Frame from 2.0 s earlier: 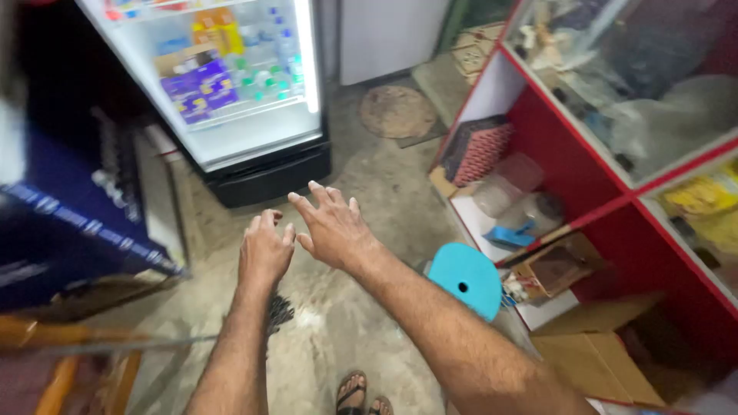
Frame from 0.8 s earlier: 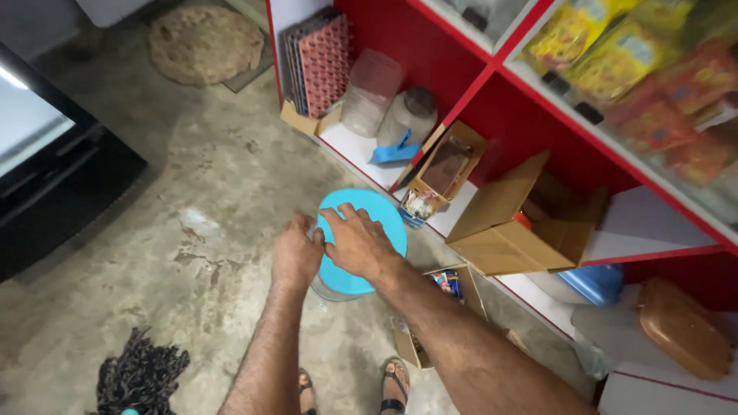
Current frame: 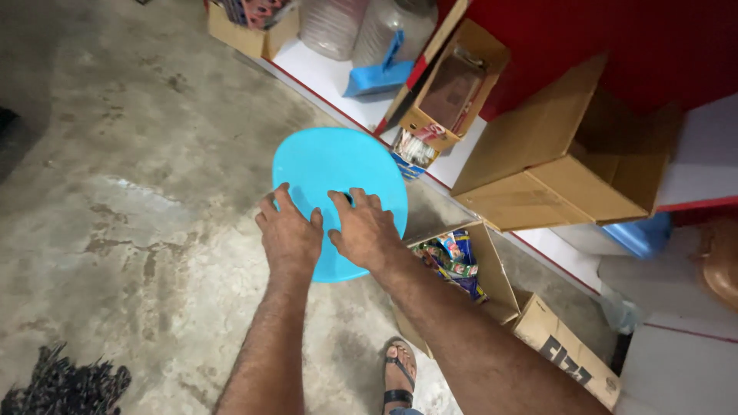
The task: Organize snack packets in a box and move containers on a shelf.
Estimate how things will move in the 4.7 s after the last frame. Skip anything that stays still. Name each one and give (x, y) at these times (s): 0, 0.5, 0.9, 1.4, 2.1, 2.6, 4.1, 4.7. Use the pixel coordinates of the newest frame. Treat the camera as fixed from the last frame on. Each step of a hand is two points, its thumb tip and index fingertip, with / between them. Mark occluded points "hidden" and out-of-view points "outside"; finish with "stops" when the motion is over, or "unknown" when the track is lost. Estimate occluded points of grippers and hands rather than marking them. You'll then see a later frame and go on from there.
grey plastic stool with turquoise seat: (340, 204) (346, 200) (339, 192) (320, 175) (258, 126) (243, 102) (241, 89) (242, 90)
left hand: (319, 214)/(283, 186) (344, 218)/(311, 192) (335, 214)/(284, 190) (316, 196)/(268, 174) (283, 177)/(231, 137) (271, 158)/(227, 122) (262, 145)/(234, 118) (265, 145)/(234, 118)
right hand: (333, 238)/(332, 193) (349, 232)/(347, 200) (344, 233)/(370, 178) (328, 217)/(356, 163) (294, 194)/(282, 134) (281, 157)/(270, 113) (288, 164)/(267, 118) (287, 166)/(268, 120)

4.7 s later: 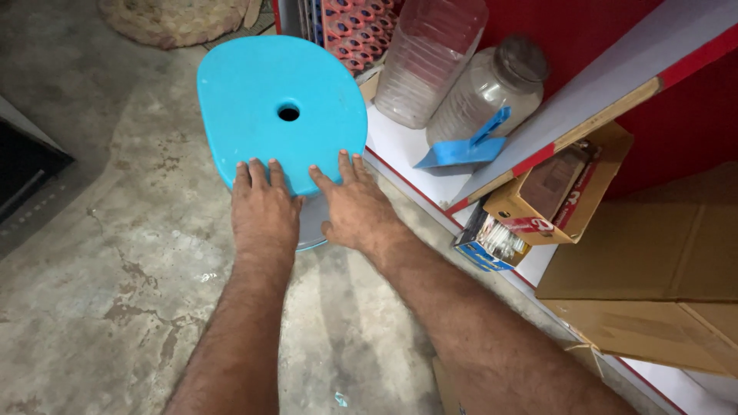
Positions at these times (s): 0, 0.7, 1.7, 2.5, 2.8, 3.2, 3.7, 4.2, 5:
grey plastic stool with turquoise seat: (286, 129) (289, 132) (247, 116) stops
left hand: (303, 200)/(270, 162) (302, 213)/(273, 170) (243, 309)/(194, 216) unknown
right hand: (329, 230)/(313, 169) (334, 238)/(316, 170) (277, 348)/(259, 192) unknown

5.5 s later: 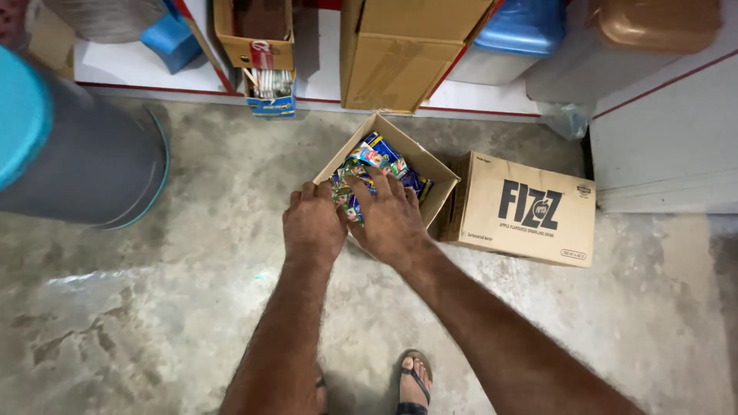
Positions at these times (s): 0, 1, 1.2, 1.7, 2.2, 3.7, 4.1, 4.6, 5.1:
open cardboard box of snack packets: (383, 184) (383, 184) (383, 184) (382, 193) (376, 191) (315, 177) (319, 175) (319, 174) (324, 171)
left hand: (341, 211)/(328, 192) (357, 175)/(358, 157) (358, 170)/(357, 157) (357, 161)/(355, 152) (339, 166)/(339, 154) (269, 166)/(264, 148) (275, 173)/(265, 150) (281, 168)/(269, 147) (288, 174)/(266, 147)
right hand: (348, 221)/(350, 176) (361, 198)/(363, 165) (362, 191)/(362, 160) (362, 187)/(363, 159) (350, 186)/(347, 158) (310, 212)/(320, 183) (319, 205)/(322, 172) (317, 194)/(329, 168) (336, 177)/(344, 151)

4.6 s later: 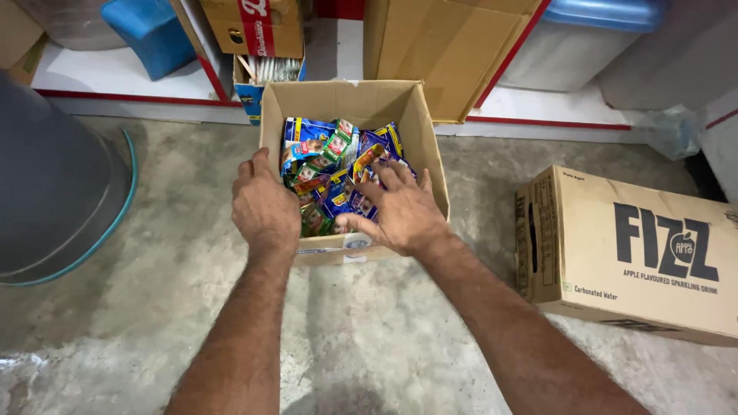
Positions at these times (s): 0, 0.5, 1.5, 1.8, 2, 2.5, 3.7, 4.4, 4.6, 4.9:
open cardboard box of snack packets: (351, 173) (353, 172) (348, 159) (345, 156) (340, 150) (292, 67) hidden hidden hidden hidden
left hand: (282, 188)/(264, 152) (293, 197)/(260, 152) (284, 199)/(261, 146) (270, 186)/(257, 138) (267, 187)/(249, 134) (184, 133)/(153, 39) unknown
right hand: (340, 226)/(359, 186) (370, 200)/(382, 160) (433, 207)/(421, 177) (413, 179)/(413, 149) (410, 173)/(412, 143) (409, 125)/(403, 93) outside outside unknown

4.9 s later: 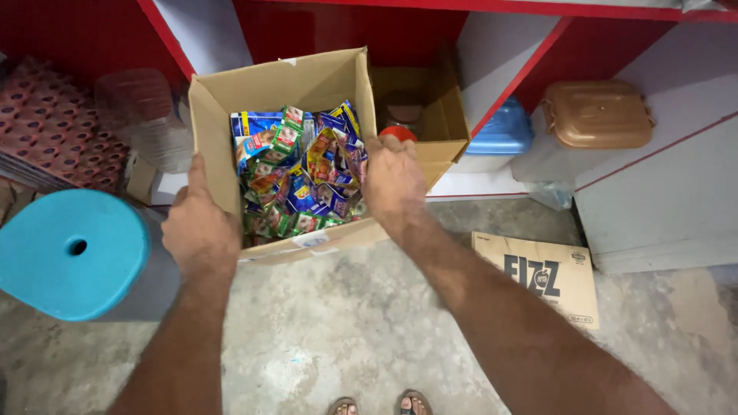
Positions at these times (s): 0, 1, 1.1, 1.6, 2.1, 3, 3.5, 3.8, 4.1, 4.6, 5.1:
open cardboard box of snack packets: (291, 157) (301, 140) (301, 134) (297, 110) (299, 120) (298, 110) (295, 108) (297, 105) (300, 98) stops
left hand: (222, 210)/(196, 153) (218, 155)/(212, 110) (220, 150)/(224, 112) (270, 131)/(224, 107) (280, 164)/(272, 142) (266, 152)/(260, 137) (259, 153)/(253, 152) (275, 167)/(260, 134) (292, 173)/(268, 135) (334, 212)/(302, 157) (399, 249)/(362, 173)
right hand: (376, 166)/(367, 139) (347, 184)/(337, 169) (345, 175)/(326, 160) (330, 148)/(325, 141) (327, 152)/(325, 146) (338, 148)/(330, 128) (339, 150)/(334, 121) (323, 162)/(335, 119) (321, 169)/(333, 117) (364, 200)/(381, 129) (444, 260)/(469, 158)

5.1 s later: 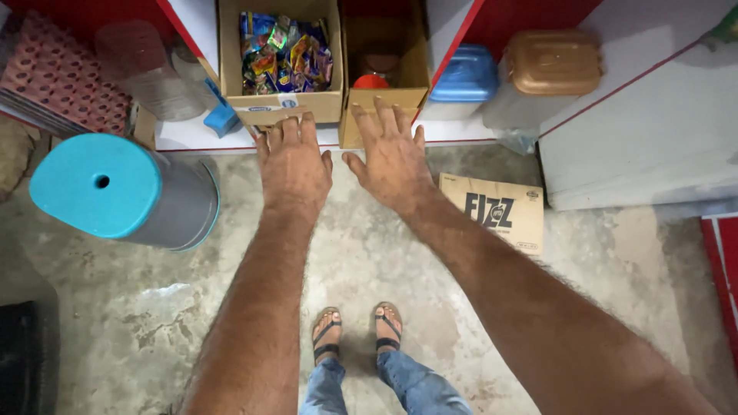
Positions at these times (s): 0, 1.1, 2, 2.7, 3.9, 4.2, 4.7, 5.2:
left hand: (329, 157)/(304, 112) (398, 222)/(376, 170) (464, 237)/(444, 180) (551, 245)/(538, 191) (618, 260)/(609, 218) (611, 266)/(606, 233) (635, 286)/(630, 256) (638, 294)/(634, 254)
right hand: (347, 160)/(359, 103) (419, 231)/(442, 165) (485, 247)/(519, 173) (581, 262)/(619, 191) (654, 279)/(693, 209) (676, 294)/(702, 240) (703, 319)/outside (705, 329)/outside

